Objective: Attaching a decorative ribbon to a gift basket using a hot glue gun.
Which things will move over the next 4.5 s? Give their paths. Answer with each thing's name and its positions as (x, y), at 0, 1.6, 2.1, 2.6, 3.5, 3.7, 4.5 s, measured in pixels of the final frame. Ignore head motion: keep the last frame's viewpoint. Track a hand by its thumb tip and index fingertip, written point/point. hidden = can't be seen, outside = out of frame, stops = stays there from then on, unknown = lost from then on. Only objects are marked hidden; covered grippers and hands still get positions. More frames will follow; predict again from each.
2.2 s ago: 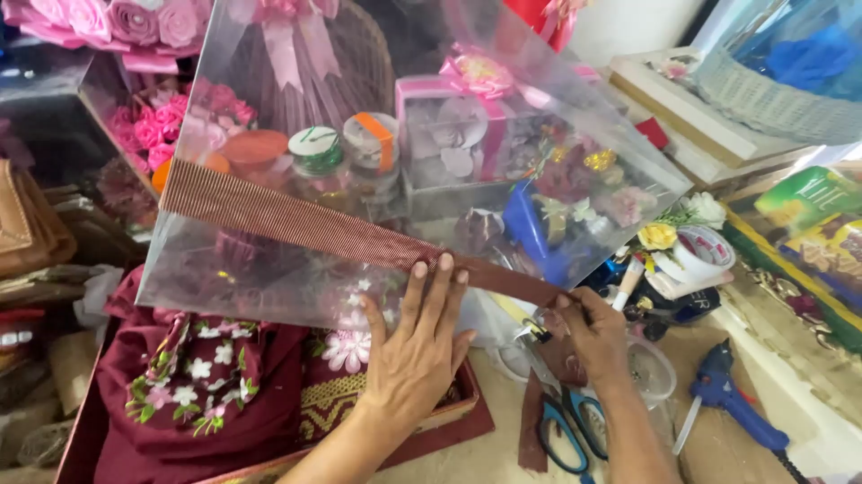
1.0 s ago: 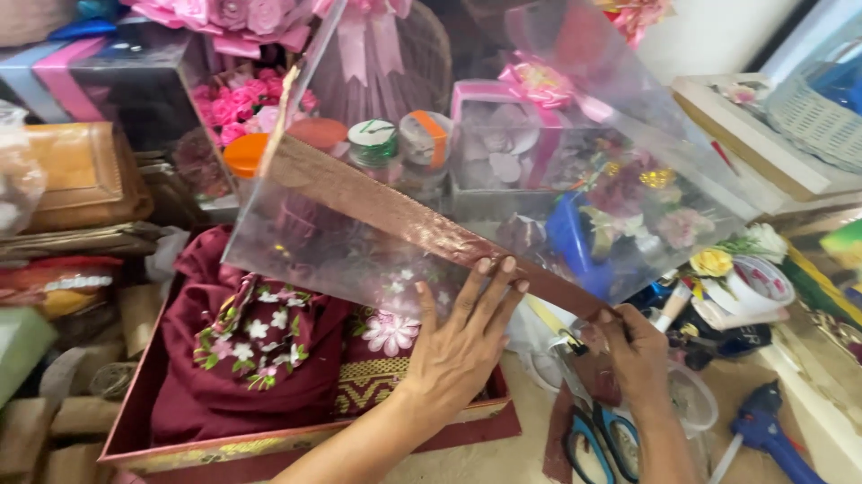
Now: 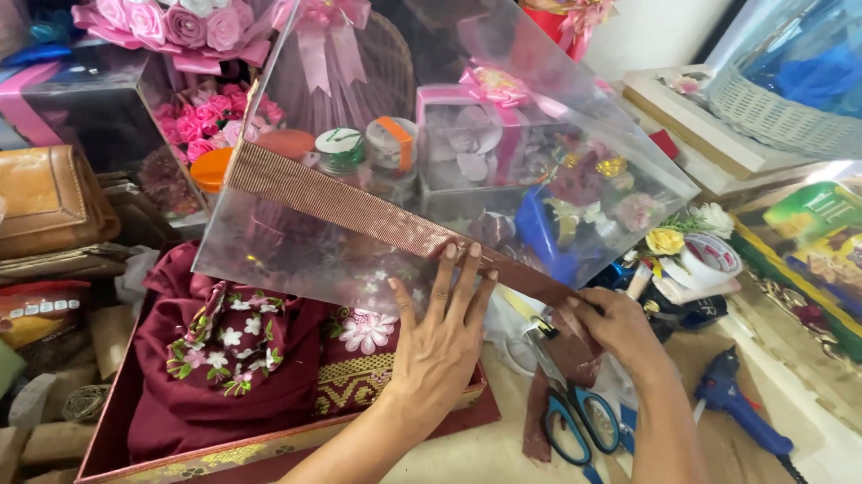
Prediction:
maroon and gold striped ribbon: (490, 263) (480, 275) (482, 275) (480, 271) (468, 270) stops

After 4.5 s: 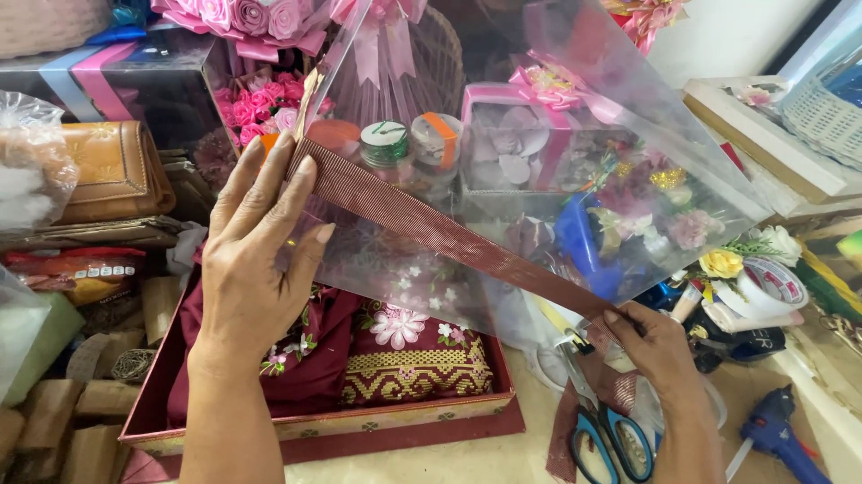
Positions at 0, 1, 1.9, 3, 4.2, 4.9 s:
left hand: (323, 223)/(311, 166) (322, 218)/(303, 160) (309, 209)/(302, 158) (374, 239)/(296, 137) (514, 319)/(493, 250) (516, 329)/(514, 265)

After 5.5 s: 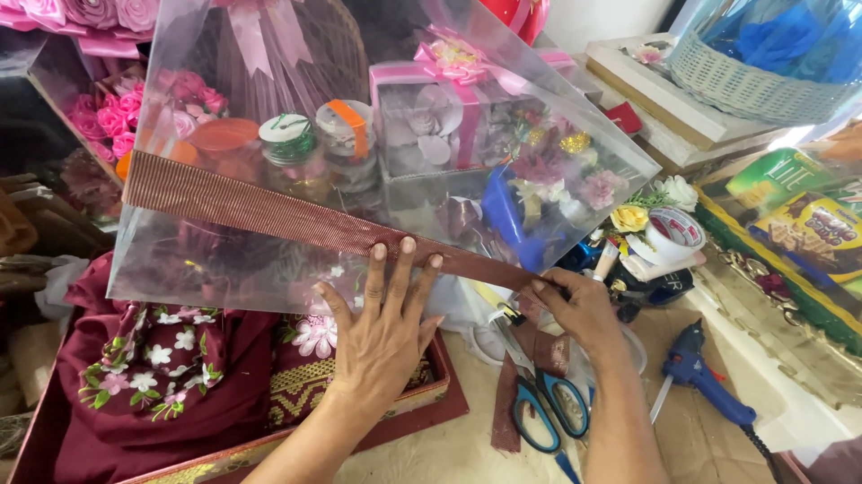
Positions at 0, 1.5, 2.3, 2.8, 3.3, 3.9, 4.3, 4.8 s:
left hand: (444, 315)/(436, 259) (349, 249)/(265, 196) (356, 256)/(314, 238) (347, 256)/(336, 265) (343, 254)/(334, 266) (339, 268)/(333, 270) (347, 274)/(337, 273) (291, 257)/(211, 212)

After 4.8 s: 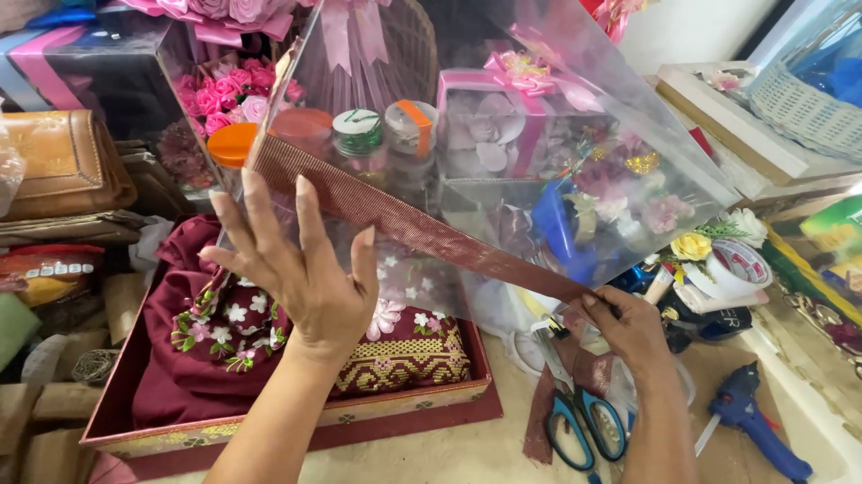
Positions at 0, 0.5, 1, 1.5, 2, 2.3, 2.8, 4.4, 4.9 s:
maroon and gold striped ribbon: (501, 266) (504, 266) (504, 267) (503, 264) (503, 263) (504, 261) (507, 263) (422, 303) (371, 316)
left hand: (368, 236)/(306, 186) (416, 247)/(366, 193) (453, 269)/(404, 214) (453, 269)/(403, 215) (452, 268)/(407, 215) (448, 265)/(410, 210) (406, 234)/(396, 221) (390, 247)/(388, 206) (396, 254)/(373, 205)

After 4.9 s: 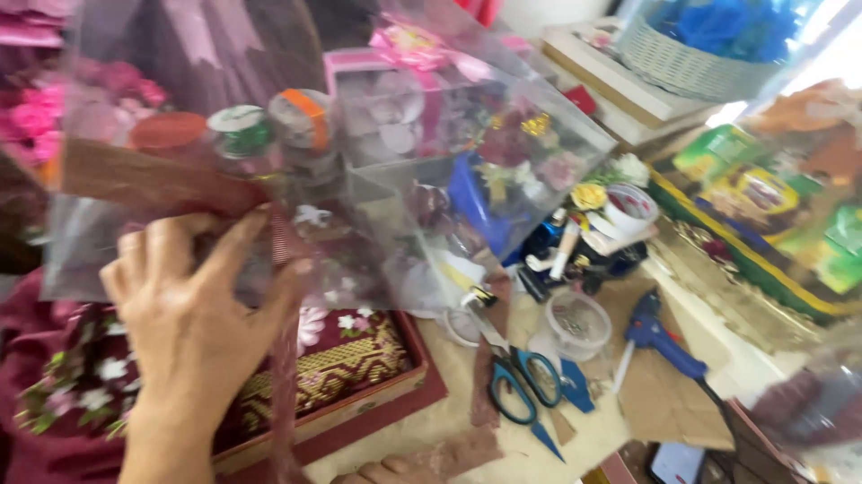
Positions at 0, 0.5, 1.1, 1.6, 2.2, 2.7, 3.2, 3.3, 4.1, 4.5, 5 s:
maroon and gold striped ribbon: (284, 336) (300, 335) (298, 341) (285, 356) (260, 388) stops
blue hot glue gun: (651, 331) (651, 331) (657, 328) (678, 349) (347, 293) (336, 277) stops
left hand: (300, 263)/(260, 214) (292, 256)/(266, 215) (295, 244)/(275, 208) (286, 243)/(274, 206) (271, 251)/(263, 209) (268, 250)/(263, 208) (268, 247)/(265, 208) (268, 247)/(265, 208) (274, 255)/(266, 209) stops

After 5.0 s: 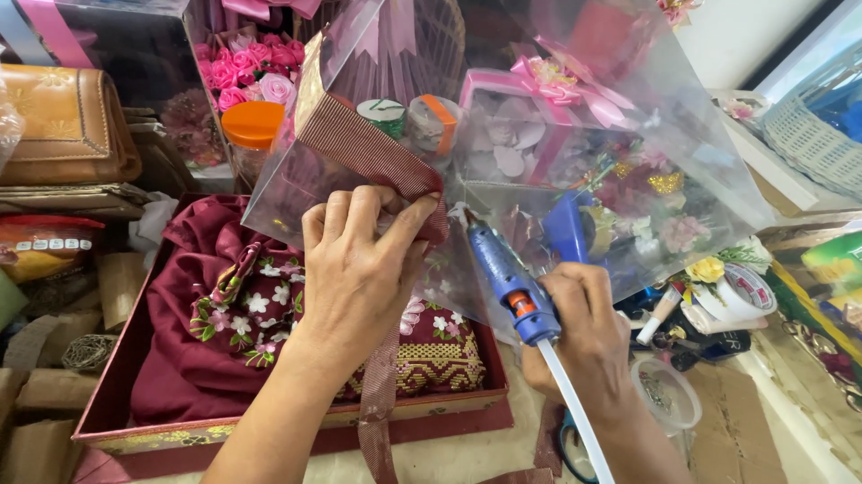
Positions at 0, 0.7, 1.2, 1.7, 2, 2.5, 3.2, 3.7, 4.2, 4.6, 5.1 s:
maroon and gold striped ribbon: (380, 366) (387, 365) (400, 353) (399, 348) (403, 347) (398, 363) (457, 330) (528, 302) (538, 272) stops
blue hot glue gun: (512, 284) (515, 292) (582, 341) (799, 432) (750, 425) stops
left hand: (411, 249)/(429, 202) (424, 241)/(430, 204) (429, 245)/(429, 205) (407, 246)/(414, 203) (428, 245)/(430, 204) (439, 242)/(433, 204) (443, 244)/(439, 201) (436, 234)/(434, 200) (439, 233)/(436, 205) (455, 239)/(456, 220) (479, 257)/(475, 230)
right hand: (546, 318)/(542, 290) (549, 328)/(549, 303) (576, 363)/(598, 321) (795, 482)/(812, 449) (746, 458)/(769, 417) (436, 434)/(398, 399) (467, 409)/(476, 416) (570, 359)/(563, 309) (576, 306)/(586, 316) (572, 298)/(579, 297) (569, 295)/(578, 299)

